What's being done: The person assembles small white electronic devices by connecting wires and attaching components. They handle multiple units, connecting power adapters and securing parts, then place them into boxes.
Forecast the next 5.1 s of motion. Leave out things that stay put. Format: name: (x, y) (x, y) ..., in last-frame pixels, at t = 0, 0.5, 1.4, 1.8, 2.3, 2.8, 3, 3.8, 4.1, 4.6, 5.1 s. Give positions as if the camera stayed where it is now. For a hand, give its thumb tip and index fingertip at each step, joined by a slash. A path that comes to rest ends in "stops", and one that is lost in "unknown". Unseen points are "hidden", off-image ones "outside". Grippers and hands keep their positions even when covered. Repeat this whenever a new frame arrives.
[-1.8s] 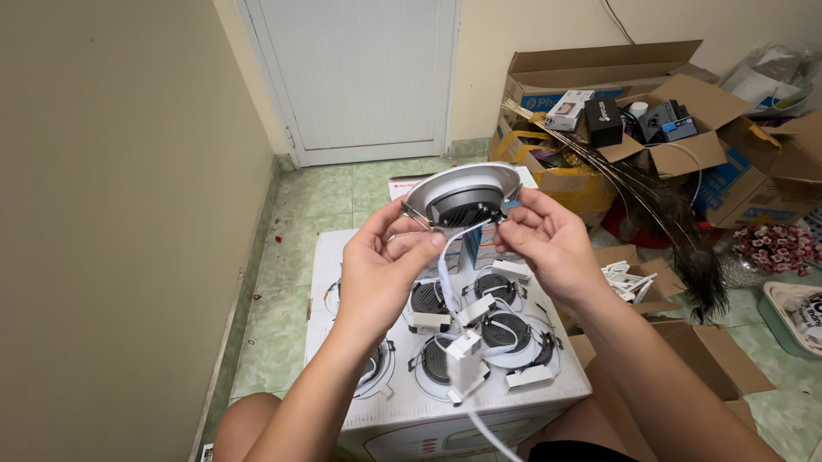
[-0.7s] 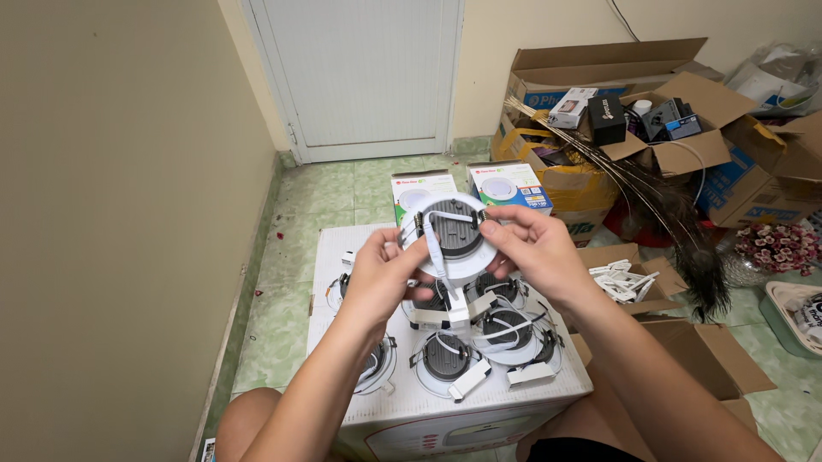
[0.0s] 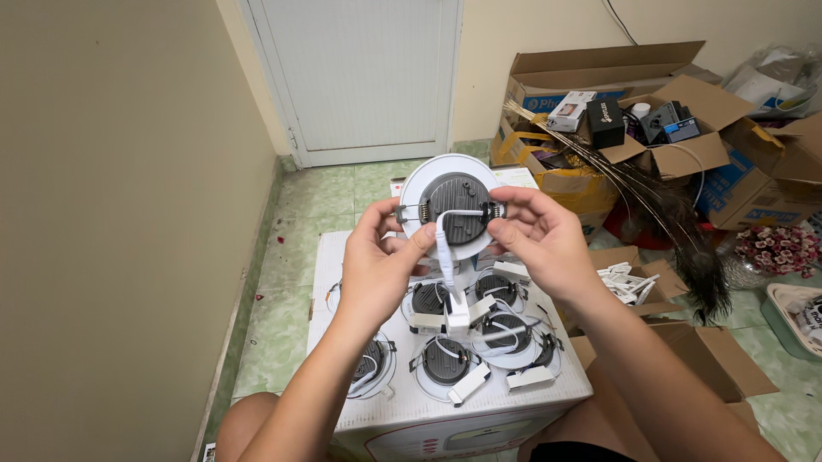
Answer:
round white LED downlight: (452, 207) (453, 224) (448, 228) (442, 222) (452, 220) (470, 226) (458, 223) (444, 223) (424, 231) (457, 223) (433, 274)
white LED driver with cable: (457, 314) (463, 298) (472, 288) (455, 295) (474, 304) (471, 310) (470, 312) (458, 311) (448, 316) (434, 324) (458, 329)
left hand: (433, 228)/(412, 208) (409, 232)/(410, 218) (406, 222)/(416, 228) (415, 242)/(416, 244) (473, 253)/(448, 234) (507, 260)/(491, 243) (455, 248)/(445, 235) (429, 244)/(437, 244) (440, 253)/(448, 253) (398, 268)/(444, 270) (475, 336)/(479, 313)
right hand: (491, 225)/(493, 194) (504, 218)/(490, 209) (502, 214)/(490, 223) (485, 234)/(488, 223) (482, 239)/(469, 238) (479, 245)/(468, 242) (489, 245)/(479, 246) (473, 241)/(481, 236) (433, 261)/(448, 246) (511, 232)/(511, 225) (475, 279)/(471, 276)

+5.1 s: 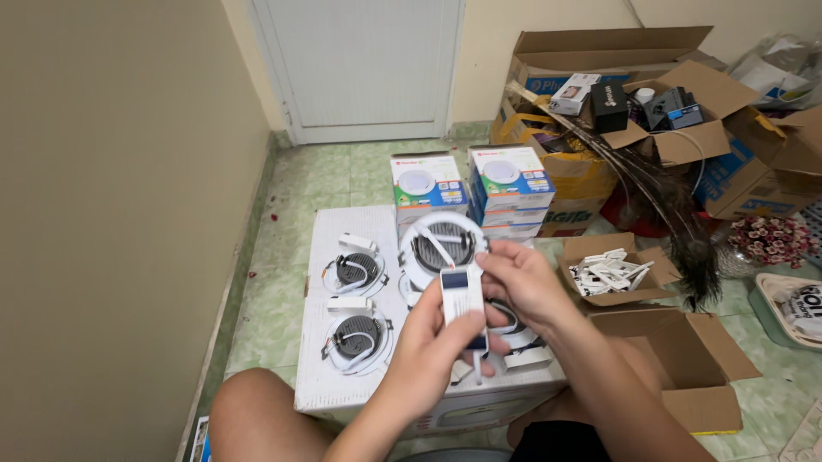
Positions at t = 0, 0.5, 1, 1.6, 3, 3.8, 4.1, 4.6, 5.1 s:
round white LED downlight: (442, 246) (415, 300) stops
white LED driver with cable: (462, 305) (452, 309) (452, 319) (457, 333) (468, 332) (472, 332) (471, 331) (458, 329) (455, 325)
left hand: (480, 313)/(484, 291) (466, 313)/(467, 298) (434, 299)/(469, 298) (439, 315)/(467, 307) (451, 329)/(451, 316) (458, 331)/(453, 315) (455, 331)/(453, 314) (457, 330)/(454, 313) (449, 324)/(460, 314)
right hand: (478, 257)/(474, 254) (470, 291)/(472, 277) (483, 315)/(463, 297) (471, 353)/(472, 331) (490, 337)/(459, 337) (489, 347)/(461, 355) (493, 336)/(463, 347) (473, 347)/(457, 340) (480, 341)/(453, 349)

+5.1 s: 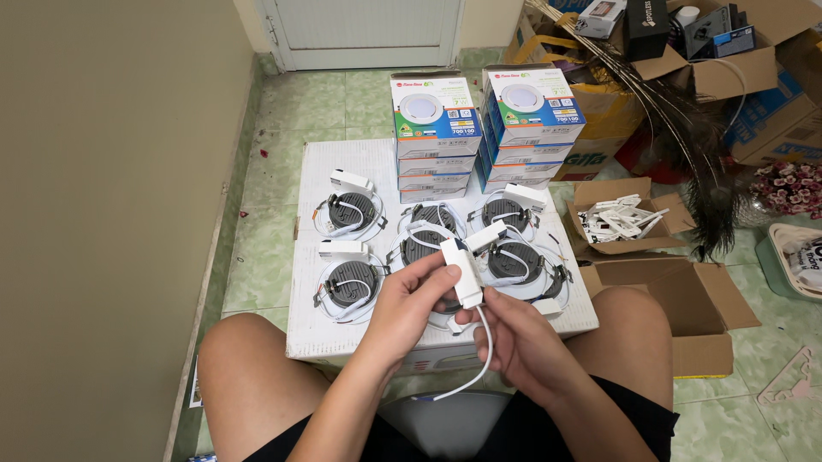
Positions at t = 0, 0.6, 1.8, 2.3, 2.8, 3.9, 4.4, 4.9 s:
white LED driver with cable: (461, 272) (457, 277) (448, 265) (430, 258) (435, 268) (453, 248) (440, 242) (394, 226)
left hand: (455, 271)/(467, 260) (450, 274)/(461, 265) (455, 267)/(440, 255) (417, 261)/(442, 247) (428, 271)/(444, 256) (426, 265)/(416, 250) (478, 266)/(430, 233) (371, 228)/(381, 225)
right hand: (488, 289)/(457, 297) (470, 310)/(468, 290) (464, 333)/(469, 317) (409, 457)/(398, 459) outside/(434, 459) (449, 266)/(456, 234) (428, 270)/(458, 240) (422, 331)/(418, 326)

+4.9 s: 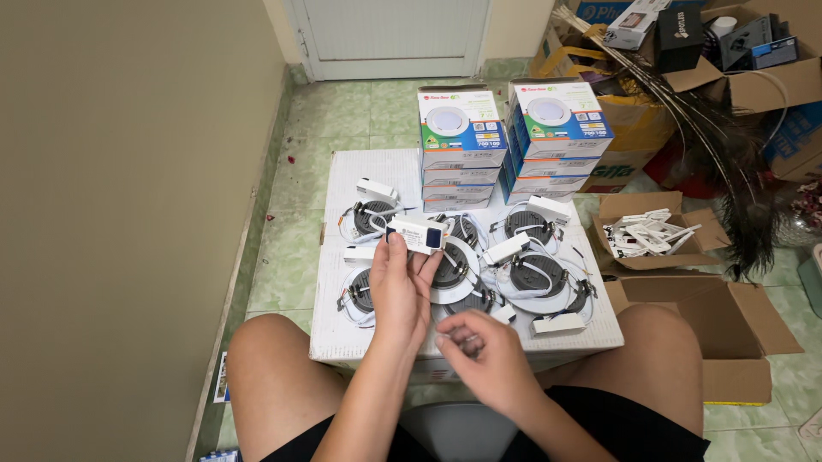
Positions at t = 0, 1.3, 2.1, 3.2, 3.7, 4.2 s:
round white LED downlight: (447, 267) (426, 263) (443, 278) (468, 330) (473, 337) (463, 323)
white LED driver with cable: (416, 235) (432, 294) (406, 292) (437, 321) (445, 329) (426, 317)
left hand: (394, 237)/(404, 234) (426, 294)/(410, 278) (422, 288)/(391, 254) (462, 322)/(449, 272) (472, 332)/(447, 264) (456, 311)/(442, 266)
right hand: (441, 340)/(437, 335) (445, 247)/(453, 234) (478, 291)/(485, 248) (508, 270)/(491, 255) (487, 279)/(476, 261) (522, 294)/(500, 265)

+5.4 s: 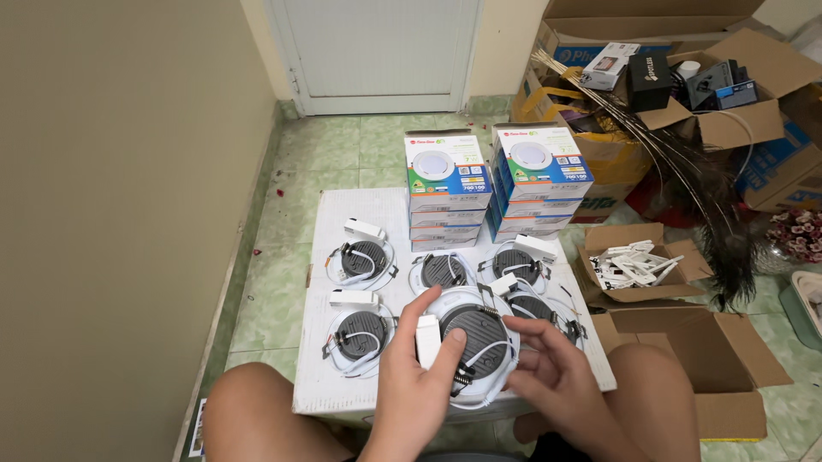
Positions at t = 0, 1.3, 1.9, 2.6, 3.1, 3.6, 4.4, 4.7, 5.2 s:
round white LED downlight: (470, 341) (598, 353) (558, 342) (510, 304) (514, 273) (490, 278) (461, 300) (460, 299) (453, 292)
white LED driver with cable: (428, 341) (578, 339) (534, 350) (477, 311) (473, 274) (449, 282) (420, 303) (418, 302) hidden
white and blue downlight box: (446, 166) (417, 169) (449, 330) (445, 374) (471, 352) (483, 340) (461, 323) (460, 324) (454, 313)
left hand: (457, 332)/(442, 290) (399, 155)/(380, 153) (424, 313)/(444, 262) (440, 288)/(455, 281) (455, 272)/(465, 255) (451, 307)/(448, 269) (426, 325)/(419, 277) (424, 326)/(417, 276) (437, 322)/(419, 267)
right hand: (507, 374)/(505, 326) (605, 395)/(606, 341) (579, 386)/(556, 311) (538, 337)/(532, 274) (527, 311)/(547, 257) (515, 307)/(537, 266) (498, 317)/(502, 295) (500, 310)/(497, 282) (503, 298)/(498, 273)

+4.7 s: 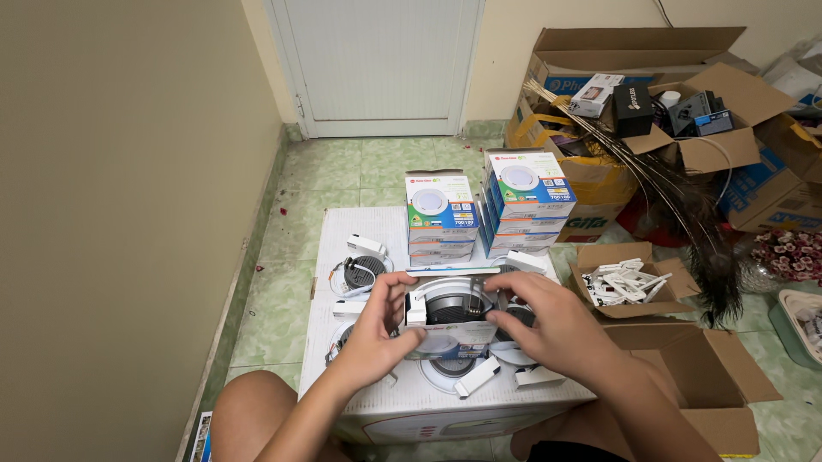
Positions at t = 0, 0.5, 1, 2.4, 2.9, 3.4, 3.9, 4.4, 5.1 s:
white and blue downlight box: (455, 329) (449, 318) (440, 306) (468, 341) stops
small white wire connector: (392, 377) (392, 377) hidden (486, 295) (490, 290) stops
left hand: (422, 332)/(416, 286) (433, 328)/(418, 278) (423, 290)/(403, 250) (481, 310)/(480, 278) (481, 302)/(481, 273) (489, 303)/(489, 281) (495, 313)/(495, 289) (490, 309)/(490, 278) (492, 311)/(491, 287)
right hand: (490, 316)/(488, 291) (493, 304)/(488, 282) (388, 389)/(389, 387) (485, 313)/(491, 282) (496, 305)/(494, 278) (496, 308)/(496, 282) (507, 300)/(493, 295) (505, 310)/(495, 283) (501, 311)/(498, 302)

